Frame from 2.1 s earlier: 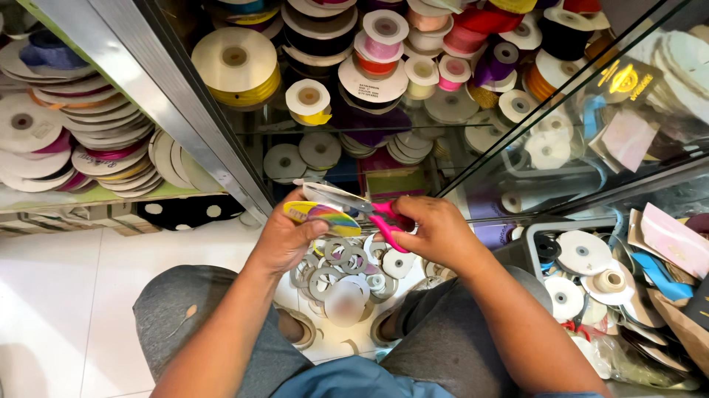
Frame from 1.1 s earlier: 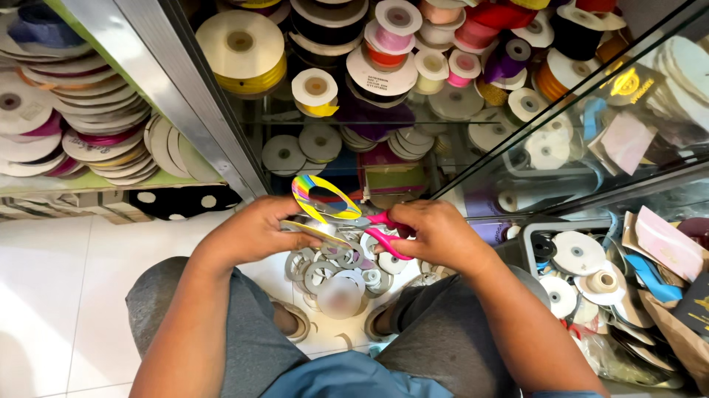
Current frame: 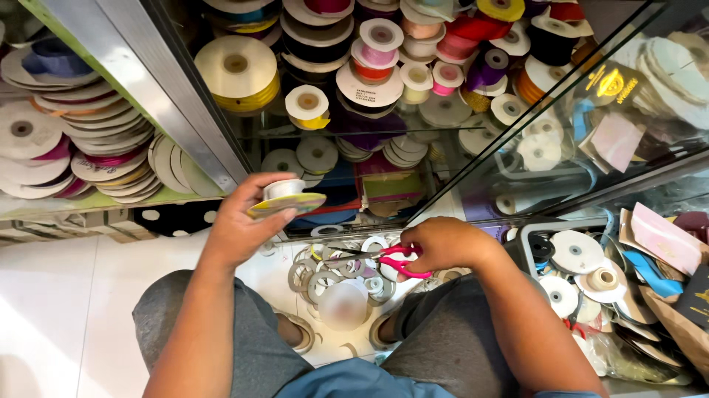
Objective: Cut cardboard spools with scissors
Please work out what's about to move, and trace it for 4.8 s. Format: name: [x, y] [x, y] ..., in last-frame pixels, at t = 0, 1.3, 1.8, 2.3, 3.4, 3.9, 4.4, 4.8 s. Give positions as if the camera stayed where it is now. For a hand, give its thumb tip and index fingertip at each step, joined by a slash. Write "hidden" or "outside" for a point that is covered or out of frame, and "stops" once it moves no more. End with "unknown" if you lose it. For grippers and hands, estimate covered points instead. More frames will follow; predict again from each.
pink-handled scissors: [380, 255] [385, 202] [354, 209] [361, 211] [370, 220] [368, 215] [370, 221] [370, 201]
white ribbon spool with rainbow label: [285, 198] [348, 214] [301, 193] [314, 197] [317, 216] [323, 209] [328, 221] [328, 195]
left hand: [292, 218]/[285, 175] [350, 238]/[336, 203] [297, 202]/[291, 187] [308, 206]/[299, 184] [318, 238]/[313, 207] [331, 227]/[329, 205] [335, 243]/[336, 215] [328, 227]/[324, 198]
right hand: [402, 273]/[408, 257] [367, 240]/[377, 207] [355, 248]/[367, 230] [362, 249]/[374, 234] [374, 252]/[385, 241] [370, 256]/[378, 236] [374, 261]/[384, 243] [372, 239]/[381, 231]

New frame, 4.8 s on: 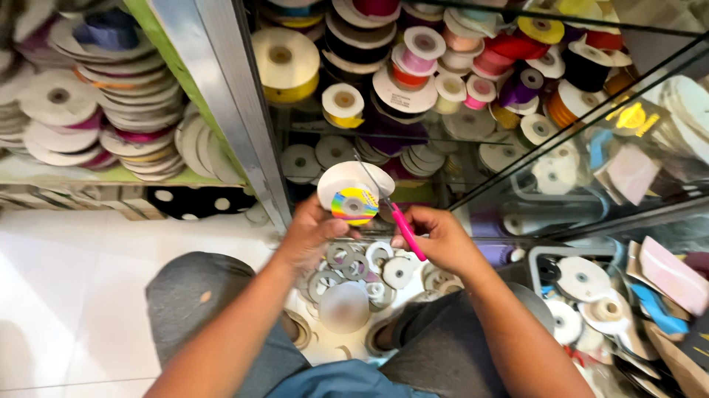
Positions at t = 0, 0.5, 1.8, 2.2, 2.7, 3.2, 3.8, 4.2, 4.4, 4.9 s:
pink-handled scissors: [392, 207] [386, 215] [391, 212] [389, 207] [394, 211] [392, 214] [388, 208] [388, 213] [387, 216] [383, 226]
white ribbon spool with rainbow label: [354, 196] [345, 208] [355, 194] [354, 191] [358, 196] [355, 202] [349, 186] [346, 200] [347, 210] [330, 216]
left hand: [352, 228]/[349, 199] [349, 225]/[348, 204] [351, 211]/[341, 182] [344, 204]/[335, 185] [352, 209]/[337, 192] [349, 216]/[341, 193] [341, 193]/[334, 176] [342, 209]/[336, 186] [348, 220]/[345, 196] [329, 226]/[332, 205]

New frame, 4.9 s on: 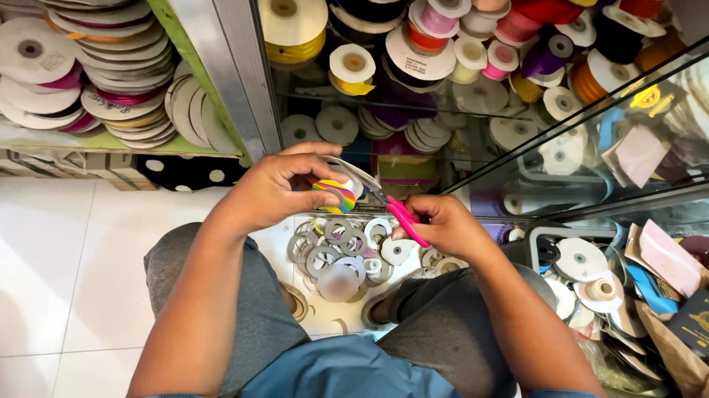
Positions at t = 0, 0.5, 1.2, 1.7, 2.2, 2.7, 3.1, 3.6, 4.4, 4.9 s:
pink-handled scissors: [389, 203] [434, 194] hidden hidden hidden hidden hidden hidden hidden hidden
white ribbon spool with rainbow label: [337, 192] [311, 218] [384, 125] [460, 133] [435, 157] [419, 120] [434, 129] [448, 124] [433, 132] [396, 93]
left hand: [336, 203]/[339, 180] [306, 225]/[313, 208] [390, 136]/[375, 98] [453, 141]/[458, 99] [430, 171]/[427, 139] [418, 144]/[413, 106] [409, 130]/[408, 123] [407, 119]/[403, 96] [406, 127]/[414, 120] [388, 114]/[370, 87]
right hand: [393, 236]/[409, 229] [455, 214]/[452, 192] [405, 140]/[394, 151] [483, 109]/[454, 92] [430, 124]/[409, 105] [414, 168]/[430, 95] [431, 141]/[437, 109] [438, 131]/[449, 101] [431, 133]/[435, 109] [395, 129]/[406, 82]

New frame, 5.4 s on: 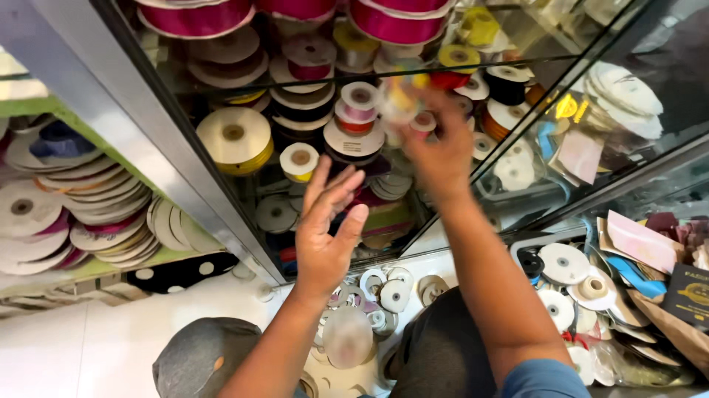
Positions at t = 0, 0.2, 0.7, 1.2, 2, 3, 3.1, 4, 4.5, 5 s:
white ribbon spool with rainbow label: [401, 97] [413, 56] hidden hidden hidden hidden hidden hidden hidden hidden
white spool of cream ribbon: [593, 290] [593, 290] [593, 290] [593, 290] [593, 290] [597, 291] [592, 286] [642, 266] [364, 227] [344, 223]
left hand: [365, 208]/[358, 175] [362, 208]/[363, 180] [360, 205]/[358, 175] [354, 201]/[353, 173] [373, 227]/[377, 222] [377, 279]/[382, 268] [377, 279]/[383, 268] [374, 273]/[380, 261] [378, 250]/[354, 205] [357, 235]/[340, 212]
right hand: [394, 122]/[415, 89] [407, 69]/[426, 28] [371, 48]/[394, 32] [381, 44]/[397, 33] [406, 273]/[406, 266] [590, 291]/[605, 294] [608, 295]/[615, 295] [642, 264]/[657, 269] [369, 258]/[371, 214] [357, 255]/[358, 221]

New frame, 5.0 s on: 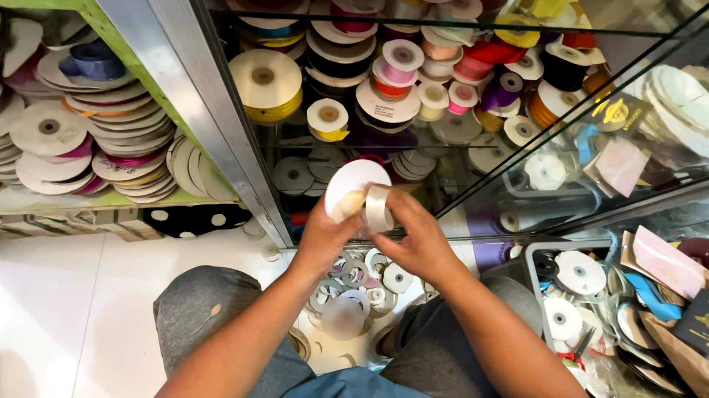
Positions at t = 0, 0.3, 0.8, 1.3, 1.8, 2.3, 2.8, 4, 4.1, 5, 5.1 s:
white spool of cream ribbon: [358, 195] [319, 188] [370, 219] [393, 200] [416, 187] [432, 205] [395, 202] [379, 193] [373, 186] [381, 192] [382, 200]
left hand: [369, 212]/[355, 186] [334, 194]/[312, 173] [376, 235]/[360, 186] [383, 240]/[386, 239] [373, 297]/[374, 307] [219, 314]/[232, 317] [382, 254]/[357, 184] [375, 211]/[369, 183] [382, 207]/[374, 178] [379, 207]/[374, 183] [381, 214]/[378, 191]
right hand: [365, 232]/[372, 197] [401, 237]/[400, 214] [377, 237]/[380, 174] [394, 198]/[415, 148] [425, 192]/[444, 143] [435, 200]/[445, 147] [404, 198]/[417, 145] [382, 208]/[388, 181] [377, 201]/[383, 184] [382, 201]/[394, 176] [386, 212]/[395, 179]

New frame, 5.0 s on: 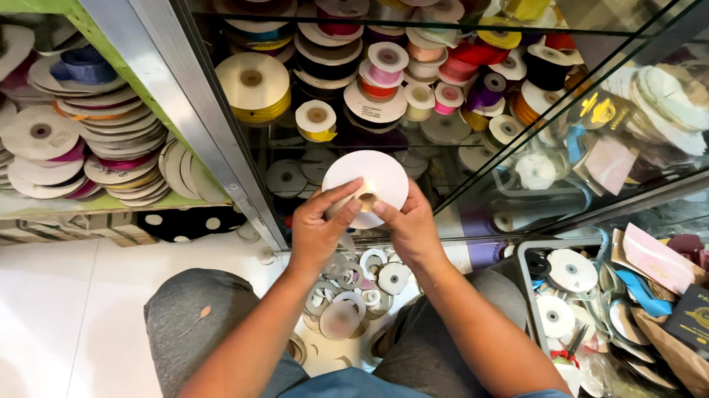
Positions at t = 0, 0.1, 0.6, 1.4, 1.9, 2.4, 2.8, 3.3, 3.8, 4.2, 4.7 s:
white spool of cream ribbon: [366, 190] [367, 198] [368, 206] [366, 193] [364, 192] [368, 193] [371, 193] [367, 196] [369, 187] [371, 214] [377, 201]
left hand: [366, 206]/[361, 182] [368, 212]/[365, 190] [365, 221]/[364, 197] [369, 209]/[366, 186] [374, 217]/[370, 189] [368, 214]/[365, 188] [369, 215]/[366, 189] [363, 210]/[360, 190] [368, 211]/[360, 182] [368, 228]/[368, 201] [352, 204]/[360, 193]
right hand: [370, 201]/[382, 176] [374, 212]/[383, 180] [376, 224]/[377, 196] [366, 205]/[367, 192] [358, 215]/[364, 197] [359, 216]/[365, 194] [372, 209]/[378, 190] [369, 211]/[374, 194] [370, 201]/[374, 189] [368, 224]/[369, 214] [377, 206]/[381, 196]

